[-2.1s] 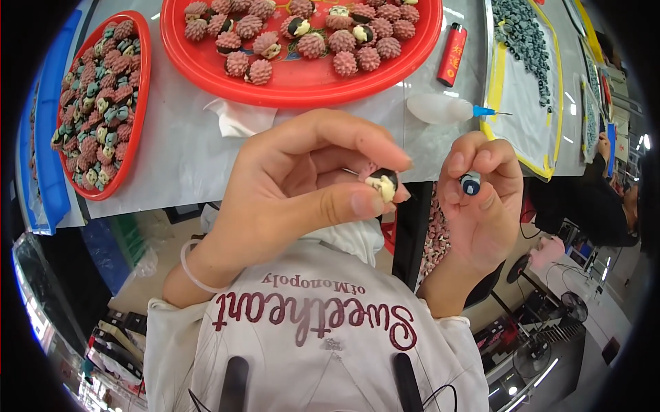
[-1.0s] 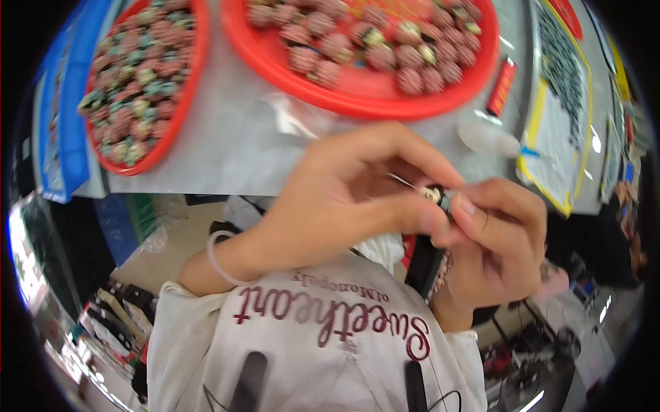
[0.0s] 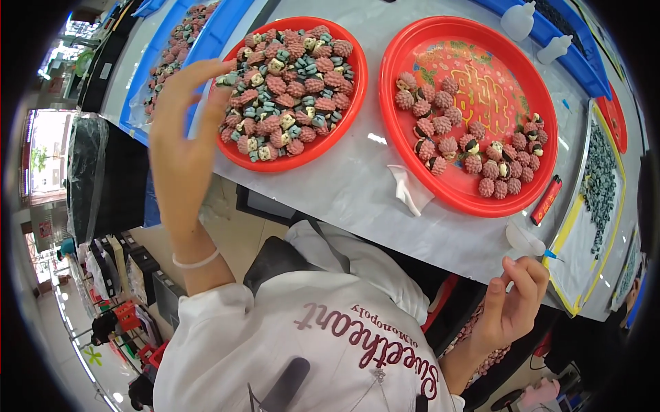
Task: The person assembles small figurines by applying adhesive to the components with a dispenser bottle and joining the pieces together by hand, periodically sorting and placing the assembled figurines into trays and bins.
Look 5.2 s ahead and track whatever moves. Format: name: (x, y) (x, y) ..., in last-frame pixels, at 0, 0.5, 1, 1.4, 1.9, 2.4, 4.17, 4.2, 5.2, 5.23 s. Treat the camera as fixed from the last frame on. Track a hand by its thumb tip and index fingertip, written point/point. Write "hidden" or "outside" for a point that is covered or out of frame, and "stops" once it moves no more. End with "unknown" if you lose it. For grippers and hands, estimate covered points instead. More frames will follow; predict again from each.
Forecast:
red round plate with lotus print: (288, 94) (290, 93) (226, 55) (124, 62) (119, 65) (90, 78) (296, 95) stops
pile of assembled figurines: (286, 91) (284, 89) (210, 52) (121, 61) (142, 62) (147, 74) (193, 39) (196, 38) (192, 39) (191, 40)
left hand: (228, 88)/(222, 69) (219, 119)/(223, 119) (126, 117)/(134, 107) (88, 79)/(92, 76) (92, 55)/(91, 62) (51, 98)/(56, 101) (202, 43)/(194, 20) (204, 39)/(197, 18) (190, 57)/(186, 47) (187, 60)/(183, 50)
right hand: (492, 277)/(509, 261) (479, 267)/(483, 258) (466, 259)/(465, 250) (452, 255)/(449, 246) (441, 251)/(440, 242) (444, 247)/(442, 239) (447, 238)/(445, 229) stops

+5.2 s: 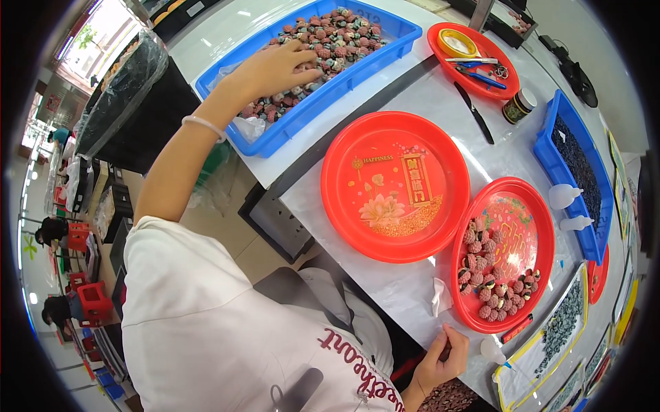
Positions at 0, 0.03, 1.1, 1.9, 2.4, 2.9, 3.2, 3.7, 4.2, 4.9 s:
pile of assembled figurines: (318, 57) (317, 57) (302, 65) (309, 63) (305, 63) (306, 50) (303, 49) (311, 57) (307, 58) (315, 64)
left hand: (311, 76)/(310, 61) (308, 77)/(305, 62) (252, 63)/(246, 51) (283, 82)/(272, 69) (303, 84)/(291, 51) (384, 47)/(381, 25) (376, 53)/(387, 37) (338, 61)/(343, 41) (317, 68)/(317, 48) (388, 193)/(411, 159)

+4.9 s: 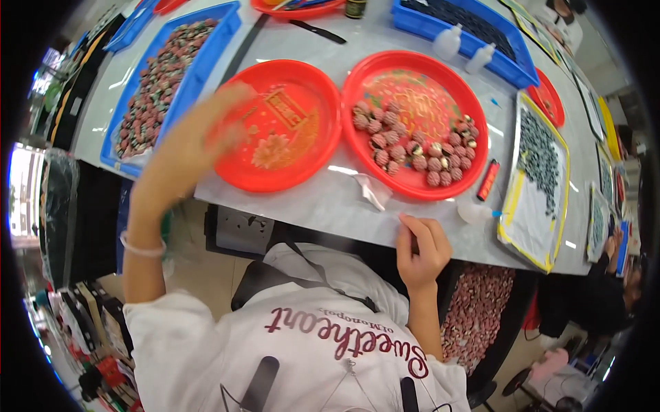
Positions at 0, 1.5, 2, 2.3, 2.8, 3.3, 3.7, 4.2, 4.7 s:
glue bottle with blue needle tip: (475, 212) (470, 224) (495, 231) (491, 226) (485, 231) (509, 219) (470, 203) stops
pink-haired figurine head: hidden (444, 143) (427, 220) (426, 220) (425, 219) (427, 218) (424, 217) (423, 225) (439, 231)
gray-blue figurine body: hidden hidden hidden hidden hidden hidden hidden (536, 195) (472, 222)
left hand: (243, 132)/(250, 96) (438, 151)/(440, 142) (422, 219)/(427, 210) (432, 224)/(429, 210) (430, 216)/(425, 207) (433, 212)/(426, 205) (421, 221)/(415, 211) (422, 229)/(423, 215) (447, 224)/(435, 212)
right hand: (411, 224)/(409, 217) (459, 225)/(472, 210) (499, 244)/(501, 225) (516, 248)/(504, 216) (503, 257)/(501, 218) (519, 244)/(520, 217) (486, 213)/(492, 199) (543, 205)/(547, 192) (478, 244)/(478, 226)

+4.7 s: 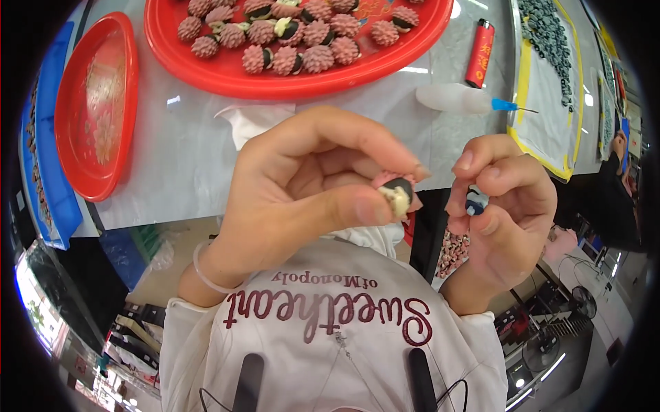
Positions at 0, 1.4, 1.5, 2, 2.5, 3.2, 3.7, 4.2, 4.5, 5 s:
glue bottle with blue needle tip: (459, 100) (459, 100) (459, 100) (460, 100) (515, 162) (501, 169) (487, 227) (511, 116) (447, 99) (447, 99)
pink-haired figurine head: (396, 194) hidden hidden hidden (102, 112) stops
gray-blue figurine body: (475, 203) hidden hidden hidden (76, 165) stops
pink-haired figurine head: hidden hidden hidden outside (344, 160) (362, 171) (363, 173) (372, 168) (371, 171) (374, 176)
left hand: (403, 206)/(381, 148) (96, 62)/(99, 39) (128, 4)/outside outside (345, 163)/(359, 125) (369, 197)/(368, 141) (368, 184)/(368, 141) (360, 185)/(375, 145) (358, 182)/(362, 148) (362, 179)/(371, 146)
right hand: (486, 223)/(484, 164) (519, 175)/(527, 157) (523, 153)/(533, 136) (467, 130)/(484, 97) (542, 195)/(528, 125) (556, 197)/(525, 124) (488, 290)/(530, 193) (494, 133)/(528, 101) (527, 97)/(531, 83) (570, 142)/(570, 107)

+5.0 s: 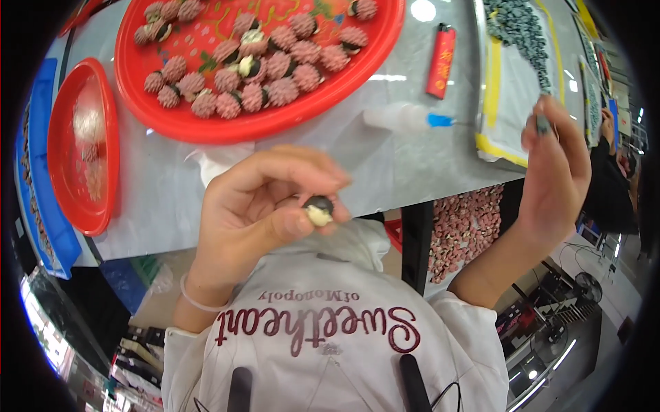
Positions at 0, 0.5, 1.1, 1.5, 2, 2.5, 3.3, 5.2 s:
glue bottle with blue needle tip: (400, 117) (400, 117) (400, 117) (400, 117) (400, 117) (395, 128) (465, 190) (418, 101)
pink-haired figurine head: (318, 209) (319, 222) (288, 211) (81, 142) (82, 132) (84, 122) stops
gray-blue figurine body: (542, 124) (365, 222) (312, 212) (86, 144) (87, 138) stops
pink-haired figurine head: hidden hidden hidden hidden (167, 42) (209, 184) (306, 198) (307, 208)
left hand: (307, 213)/(320, 177) (304, 240)/(309, 181) (313, 254)/(304, 182) (86, 143)/(89, 122) (158, 45)/(174, 23) (227, 225)/(222, 148) (317, 231)/(317, 168) (305, 219)/(309, 204)
right hand: (543, 140)/(542, 103) (360, 240)/(380, 215) (317, 247)/(342, 219) (468, 197)/(471, 169) (509, 158)/(507, 141) (392, 142)/(406, 95) (528, 244)/(499, 144) (542, 63)/(541, 47)

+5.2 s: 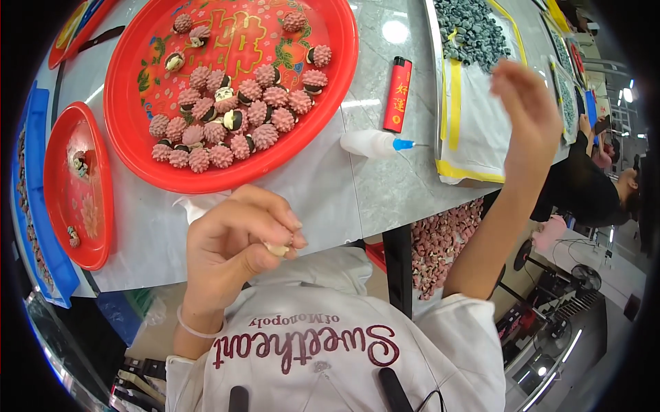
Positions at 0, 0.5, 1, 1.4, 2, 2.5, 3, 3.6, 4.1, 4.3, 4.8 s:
pink-haired figurine head: (278, 246) (265, 250) (277, 257) (280, 263) (281, 252) (278, 245) (282, 246) (316, 235) (313, 236) stops
gray-blue figurine body: hidden (528, 94) (326, 257) (310, 266) (302, 255) (301, 250) (296, 261) (312, 258) (302, 250) (301, 252) hidden
left hand: (277, 256)/(281, 242) (261, 268)/(254, 220) (267, 279)/(275, 215) (269, 290)/(283, 229) (273, 271)/(287, 216) (276, 267)/(279, 212) (274, 288)/(267, 208) (260, 240)/(253, 177) (287, 262)/(288, 231) (283, 251)/(278, 238) (282, 256)/(278, 248)
right hand: (503, 81)/(502, 64) (541, 96)/(532, 79) (324, 277)/(336, 250) (307, 279)/(323, 271) (297, 266)/(313, 257) (293, 274)/(309, 249) (296, 300)/(315, 249) (288, 288)/(309, 200) (286, 264)/(311, 209) (290, 260)/(312, 212) (287, 262)/(307, 216)

